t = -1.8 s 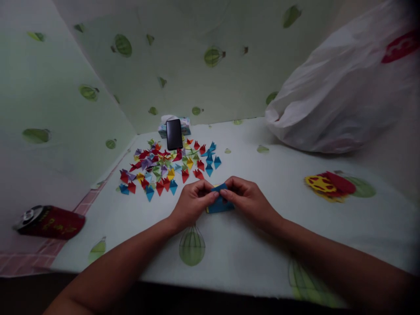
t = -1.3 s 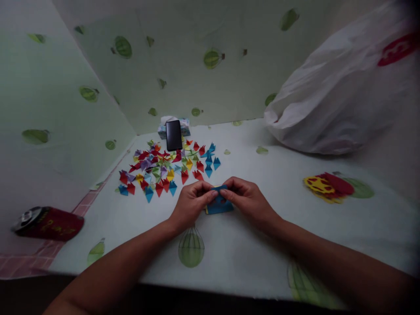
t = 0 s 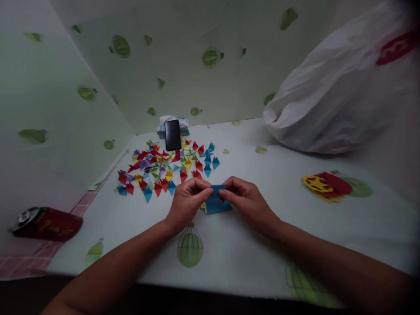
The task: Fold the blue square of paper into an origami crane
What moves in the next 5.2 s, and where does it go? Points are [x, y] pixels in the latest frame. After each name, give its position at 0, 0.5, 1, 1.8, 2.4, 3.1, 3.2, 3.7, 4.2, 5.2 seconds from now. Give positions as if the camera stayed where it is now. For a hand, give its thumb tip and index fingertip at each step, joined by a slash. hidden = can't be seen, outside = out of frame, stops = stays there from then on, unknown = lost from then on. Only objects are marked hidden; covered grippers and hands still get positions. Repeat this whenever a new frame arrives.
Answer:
left hand: [214, 190]/[209, 191] [214, 189]/[208, 191] [214, 190]/[208, 192] [214, 190]/[208, 185] [211, 186]/[205, 179] [212, 187]/[211, 184] [212, 186]/[211, 184] [213, 187]/[210, 184] [213, 189]/[214, 186] [218, 192]/[216, 189]
right hand: [218, 191]/[225, 195] [217, 192]/[224, 195] [220, 191]/[220, 188] [221, 192]/[221, 190] [220, 188]/[221, 190] [220, 188]/[223, 191] [220, 190]/[224, 193] [220, 191]/[223, 195] stops

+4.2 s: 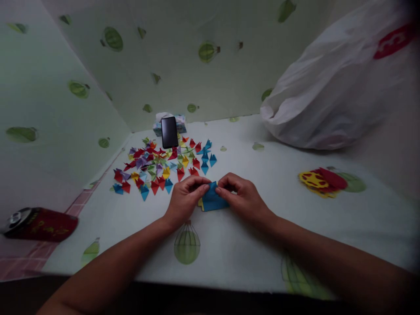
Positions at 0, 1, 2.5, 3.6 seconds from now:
left hand: [210, 186]/[210, 183] [214, 189]/[213, 186] [220, 195]/[219, 201] [217, 189]/[208, 196]

